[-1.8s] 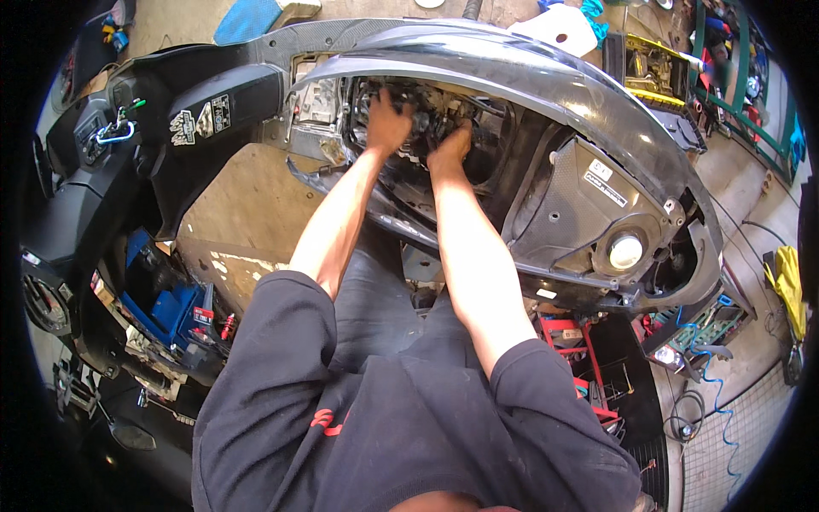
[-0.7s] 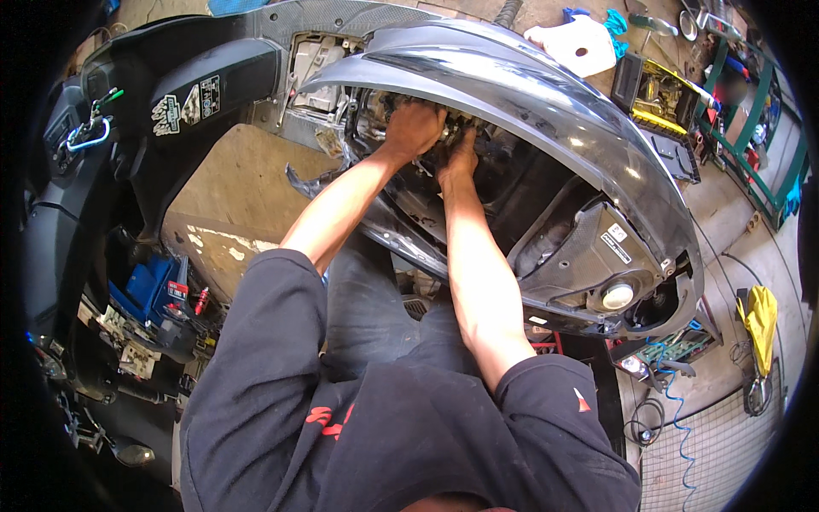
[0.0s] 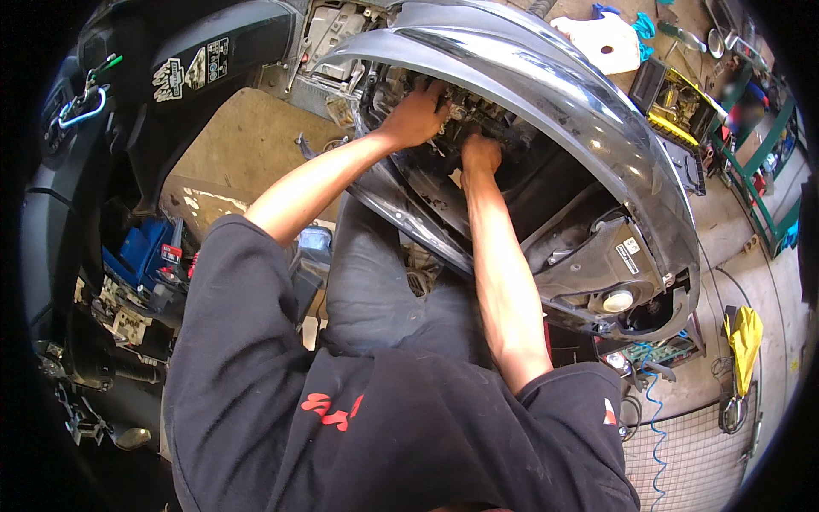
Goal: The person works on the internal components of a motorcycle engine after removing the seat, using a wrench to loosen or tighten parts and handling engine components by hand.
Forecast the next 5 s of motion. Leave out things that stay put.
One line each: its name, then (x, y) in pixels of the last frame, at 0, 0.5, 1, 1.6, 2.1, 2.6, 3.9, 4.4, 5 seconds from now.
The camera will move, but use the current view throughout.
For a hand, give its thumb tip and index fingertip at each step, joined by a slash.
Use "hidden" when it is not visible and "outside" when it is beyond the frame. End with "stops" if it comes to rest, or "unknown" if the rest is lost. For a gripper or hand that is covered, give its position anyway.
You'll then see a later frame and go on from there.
metal throttle body and intake assembly: (459, 111) (445, 99) (452, 96) (449, 91) (454, 94) (452, 91) (444, 91) (452, 92) (438, 88)
left hand: (445, 104)/(436, 87) (417, 87)/(421, 64) (435, 84)/(427, 68) (444, 74)/(427, 59) (460, 72)/(430, 67) (443, 64)/(420, 64) (434, 67)/(423, 59) (436, 71)/(425, 62) (425, 70)/(417, 58)
right hand: (470, 119)/(478, 135) (433, 115)/(480, 85) (437, 114)/(485, 89) (435, 113)/(483, 87) (435, 114)/(483, 89) (436, 112)/(479, 89) (432, 109)/(470, 88) (434, 111)/(474, 88) (427, 111)/(474, 85)

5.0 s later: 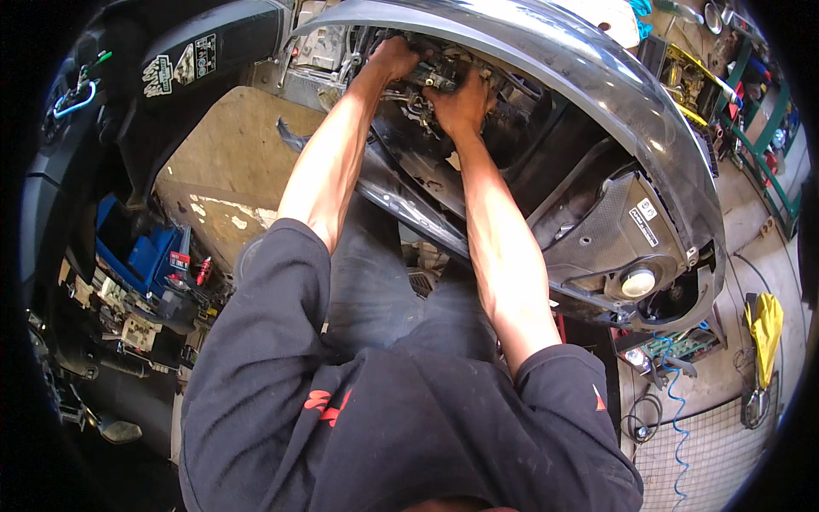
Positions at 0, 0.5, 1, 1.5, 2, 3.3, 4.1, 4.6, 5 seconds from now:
metal throttle body and intake assembly: (440, 72) (421, 60) (431, 62) (441, 68) (445, 65) (447, 66) (443, 65) (426, 63) (424, 62)
left hand: (427, 55)/(419, 45) (415, 42)/(425, 36) (422, 46)/(430, 39) (429, 59)/(427, 41) (409, 66)/(426, 47) (433, 64)/(429, 51) (430, 61)/(427, 54) (396, 52)/(402, 38) (406, 58)/(406, 40)
right hand: (427, 92)/(475, 65) (432, 66)/(489, 61) (435, 58)/(482, 59) (429, 76)/(485, 54) (429, 80)/(485, 55) (427, 81)/(485, 54) (431, 76)/(486, 53) (428, 58)/(468, 56) (429, 58)/(475, 47)

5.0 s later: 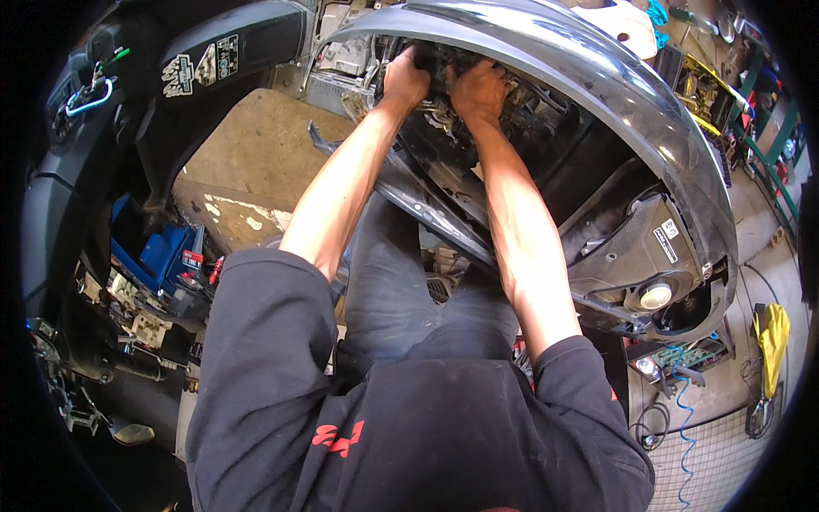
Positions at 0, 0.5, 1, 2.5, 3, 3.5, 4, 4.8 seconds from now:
left hand: (424, 66)/(424, 48) (428, 68)/(417, 59) (431, 79)/(420, 77) (428, 41)/(416, 30) (431, 46)/(417, 35) (434, 64)/(433, 56) (298, 80)/(297, 79) (292, 69)/(289, 71)
right hand: (448, 67)/(493, 55) (451, 94)/(482, 65) (460, 93)/(484, 64) (453, 90)/(474, 61) (450, 88)/(471, 59) (460, 89)/(481, 62) (456, 89)/(490, 56) (433, 125)/(449, 101)

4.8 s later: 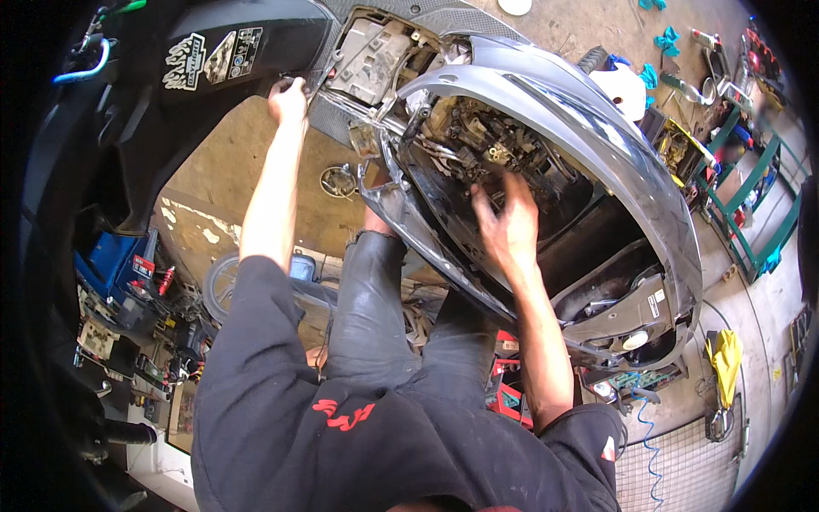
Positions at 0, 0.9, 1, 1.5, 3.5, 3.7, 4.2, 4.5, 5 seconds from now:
metal throttle body and intake assembly: (494, 148) (494, 148) (494, 148) (494, 148) (494, 148) (494, 148) (494, 148) (483, 136) (465, 138)
long silver bolt: (284, 81) (442, 166) (437, 162) (436, 158) hidden hidden hidden hidden hidden
left hand: (299, 79)/(294, 81) (439, 180)/(440, 152) (433, 178)/(433, 151) (432, 175)/(432, 149) (495, 171)/(488, 157) (509, 206)/(500, 187) (526, 239)/(525, 217) (538, 263)/(540, 239) (524, 266)/(527, 242)
right hand: (477, 189)/(493, 166) (505, 141)/(506, 142) (500, 135)/(498, 140) (483, 125)/(488, 126) (482, 160)/(475, 144) (479, 150)/(473, 140) (473, 149)/(473, 144) (460, 141)/(470, 134) (454, 135)/(479, 128)

